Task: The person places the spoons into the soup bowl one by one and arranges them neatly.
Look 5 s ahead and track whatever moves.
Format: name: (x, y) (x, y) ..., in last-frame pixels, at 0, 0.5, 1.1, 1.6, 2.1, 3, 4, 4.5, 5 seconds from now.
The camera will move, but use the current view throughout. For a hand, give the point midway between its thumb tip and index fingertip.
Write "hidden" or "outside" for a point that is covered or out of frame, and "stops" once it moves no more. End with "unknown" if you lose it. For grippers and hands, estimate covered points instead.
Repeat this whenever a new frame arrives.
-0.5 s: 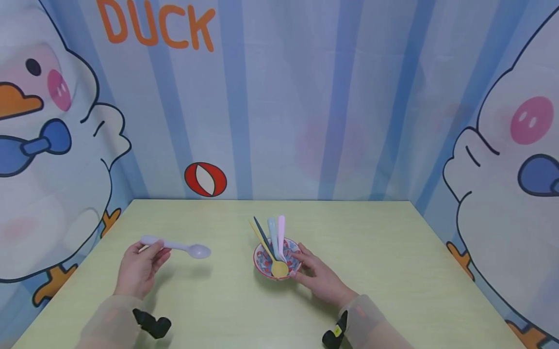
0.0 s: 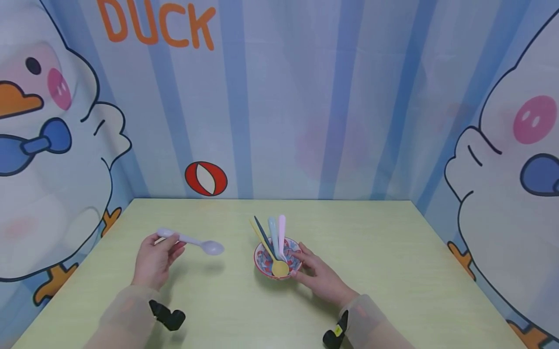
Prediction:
lavender plastic spoon: (191, 241) (208, 235) (233, 234) (250, 239) (257, 245) (259, 251) stops
left hand: (180, 226) (197, 220) (221, 217) (238, 221) (245, 225) (248, 231) (252, 231) stops

